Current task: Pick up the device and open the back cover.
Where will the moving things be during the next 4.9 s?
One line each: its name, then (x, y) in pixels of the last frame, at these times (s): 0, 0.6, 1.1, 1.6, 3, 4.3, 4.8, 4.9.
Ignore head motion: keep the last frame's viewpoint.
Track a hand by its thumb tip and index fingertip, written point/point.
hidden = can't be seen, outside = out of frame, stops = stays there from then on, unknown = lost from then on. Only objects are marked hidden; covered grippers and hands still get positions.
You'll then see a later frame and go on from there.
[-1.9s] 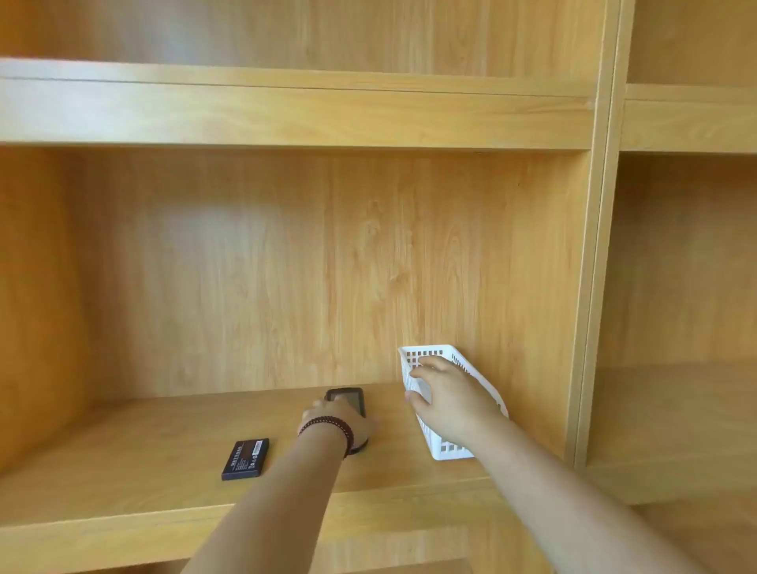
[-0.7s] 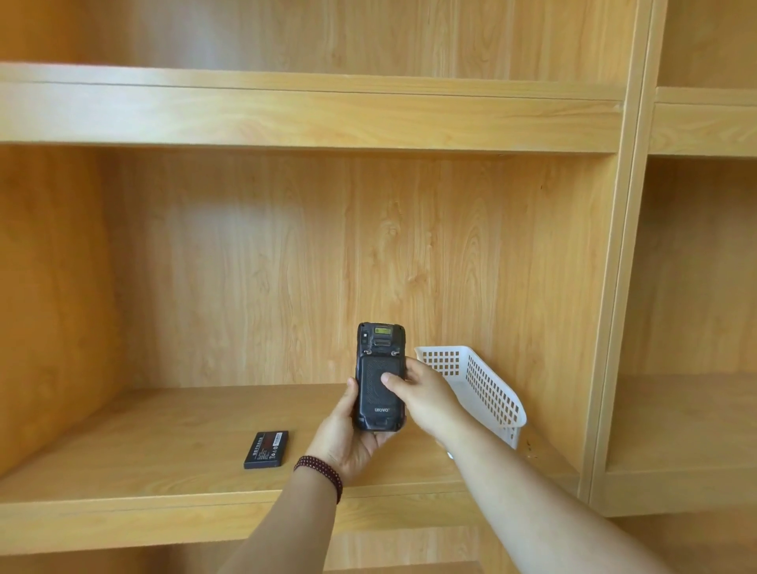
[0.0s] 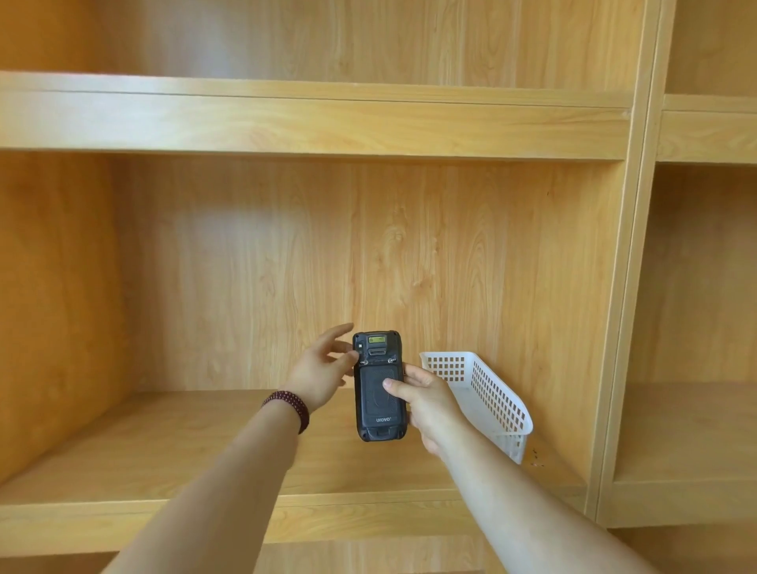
left hand: (355, 351)/(355, 327) (359, 361)/(360, 363) (356, 358)/(358, 362) (352, 353)/(358, 351) (356, 353)/(360, 353) (349, 338)/(350, 332) stops
right hand: (383, 384)/(382, 368) (386, 386)/(385, 370) (385, 383)/(381, 366) (381, 378)/(377, 365) (381, 381)/(378, 364) (372, 377)/(373, 359) (385, 357)/(385, 361) (386, 358)/(386, 361)

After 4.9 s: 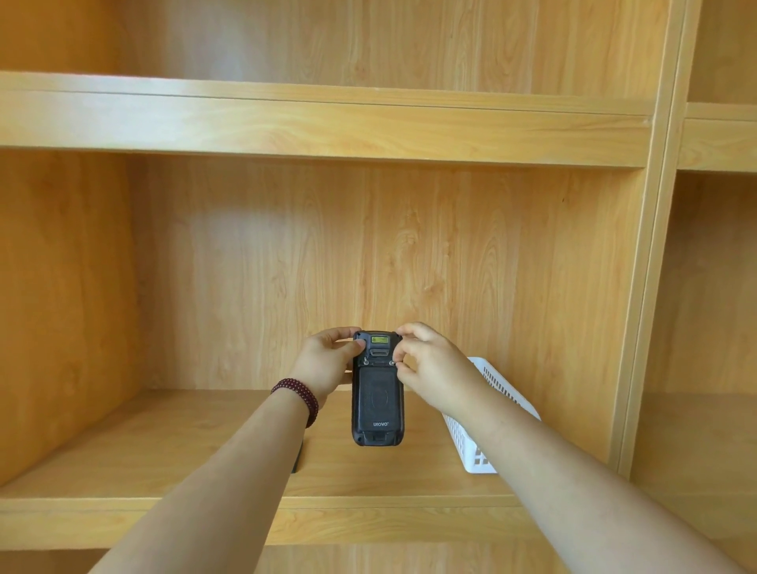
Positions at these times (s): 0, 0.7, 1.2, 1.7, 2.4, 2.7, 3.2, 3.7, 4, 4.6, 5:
black back cover: (378, 399) (375, 402) (378, 400) (382, 403) (384, 401) (388, 400) (391, 399) (393, 401) (395, 400) (380, 392) (387, 394)
right hand: (398, 361)/(398, 364) (396, 355)/(398, 350) (404, 366)/(408, 362) (397, 350)/(399, 351) (398, 356)/(402, 363) (399, 354)/(398, 360) (398, 356)/(404, 369) (401, 354)/(409, 369) (403, 351)/(407, 365) (399, 359)/(394, 359) (390, 379)/(398, 363)

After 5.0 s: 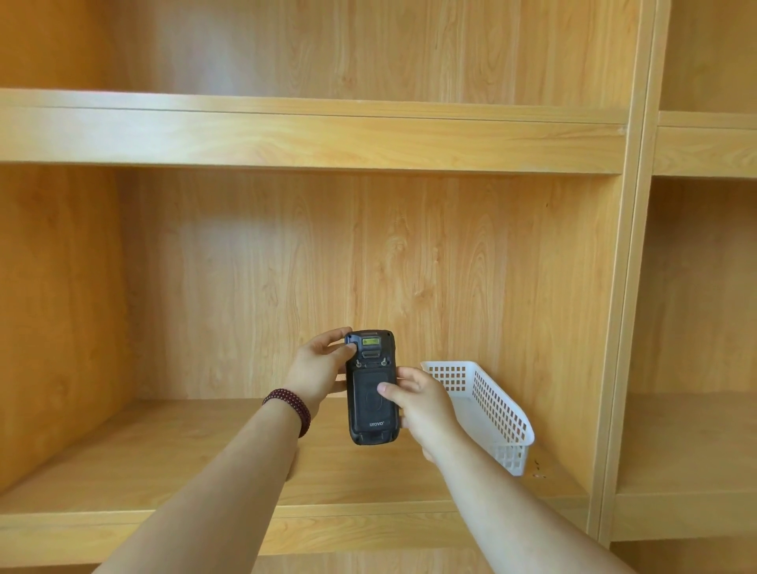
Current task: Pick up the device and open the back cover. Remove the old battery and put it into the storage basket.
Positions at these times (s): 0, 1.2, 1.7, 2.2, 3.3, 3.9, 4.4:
black handheld device: (373, 387) (364, 389) (362, 396) (340, 393) (350, 394) stops
black back cover: (374, 400) (363, 392) (384, 352) (380, 427) (401, 460) stops
old black battery: hidden hidden (364, 407) (341, 405) (349, 406) stops
left hand: (353, 346)/(353, 331) (350, 353)/(350, 336) (344, 360)/(345, 342) (322, 357)/(322, 339) (332, 356)/(334, 340) stops
right hand: (379, 385)/(387, 369) (343, 398)/(372, 371) (371, 353)/(385, 337) (389, 437)/(391, 449) (342, 400)/(345, 378) (353, 435)/(342, 403) (356, 450)/(341, 421)

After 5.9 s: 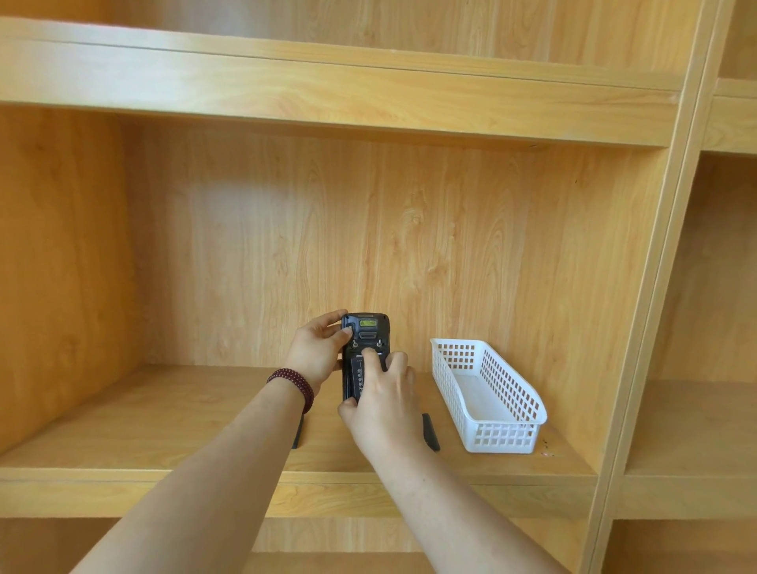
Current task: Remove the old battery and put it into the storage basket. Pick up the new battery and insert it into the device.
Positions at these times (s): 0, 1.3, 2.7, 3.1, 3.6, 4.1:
black handheld device: (365, 365) (362, 382) (360, 375) (357, 375) (338, 372) (368, 372)
old black battery: (364, 379) (469, 392) hidden hidden (474, 404) hidden
left hand: (348, 330)/(347, 313) (344, 345)/(344, 329) (343, 336)/(345, 320) (339, 336)/(341, 320) (320, 340)/(328, 337) (275, 388)/(250, 402)
right hand: (351, 397)/(366, 348) (465, 399)/(472, 397) (376, 338)/(370, 329) (370, 341)/(369, 334) (352, 338)/(352, 328) (382, 338)/(382, 331)

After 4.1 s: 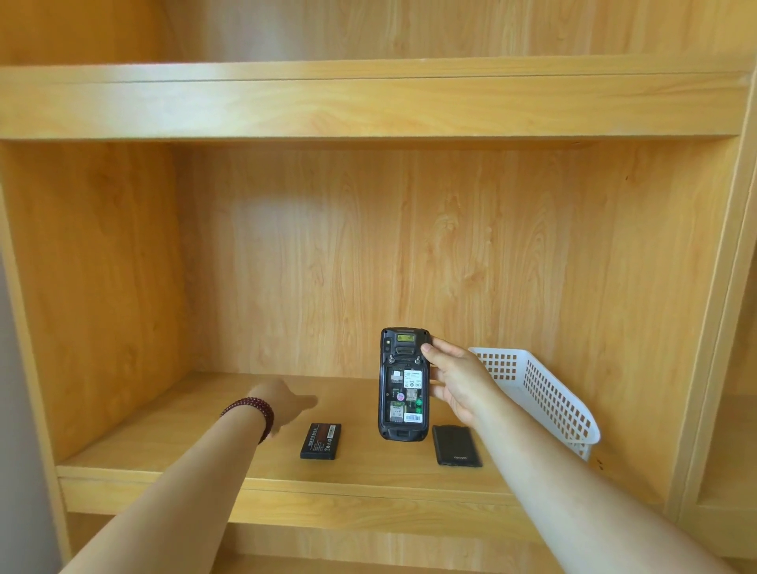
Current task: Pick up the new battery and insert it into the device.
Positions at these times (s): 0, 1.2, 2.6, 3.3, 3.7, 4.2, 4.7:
black handheld device: (405, 383) (405, 387) (416, 372) (410, 378) (409, 372) (410, 357) (414, 359)
new black battery: (321, 440) (333, 418) (414, 385) (409, 389) (409, 383) (410, 369) (413, 369)
left hand: (313, 398)/(290, 411) (328, 415)/(323, 413) (404, 387)/(388, 376) (407, 386)/(388, 388) (405, 385)/(400, 369) (404, 363)/(402, 354) (406, 385)/(403, 355)
right hand: (418, 349)/(418, 342) (420, 352)/(420, 344) (431, 335)/(428, 328) (423, 337)/(423, 329) (423, 335)/(423, 325) (413, 374)/(408, 343) (413, 360)/(411, 344)

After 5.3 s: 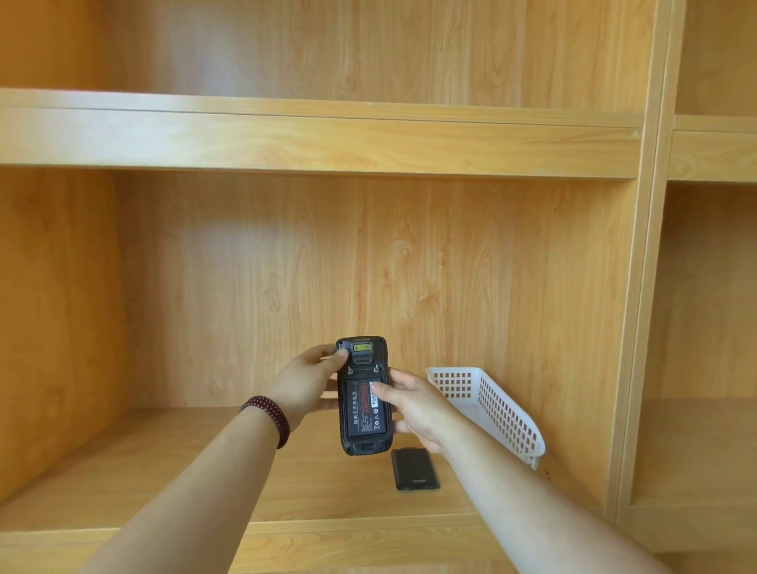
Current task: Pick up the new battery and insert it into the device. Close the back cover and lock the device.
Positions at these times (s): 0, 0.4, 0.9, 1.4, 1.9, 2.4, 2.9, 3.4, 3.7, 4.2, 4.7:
black handheld device: (364, 395) (353, 403) (348, 413) (349, 415) (352, 411) (357, 411) (360, 408) (365, 402) stops
black back cover: (415, 469) (415, 469) (413, 474) (409, 456) (382, 359) (363, 411) (366, 415) (370, 414) (373, 412) stops
new black battery: (365, 407) (356, 414) (350, 425) (351, 425) (353, 422) hidden hidden hidden hidden hidden hidden
left hand: (349, 356)/(351, 355) (335, 361)/(343, 363) (331, 371)/(338, 371) (332, 372)/(339, 371) (334, 368)/(342, 369) (340, 366)/(350, 367) (342, 364)/(353, 366) (346, 358)/(357, 362) (349, 357)/(360, 357) (351, 355)/(362, 356) (343, 357)/(352, 359)
right hand: (369, 385)/(362, 375) (393, 396)/(386, 387) (389, 473)/(407, 454) (394, 450)/(405, 421) (386, 345)/(379, 327) (359, 392)/(353, 378) (361, 397)/(353, 383) (364, 397)/(359, 385) (368, 395)/(360, 382) (369, 389)/(362, 365) (369, 387)/(359, 368)

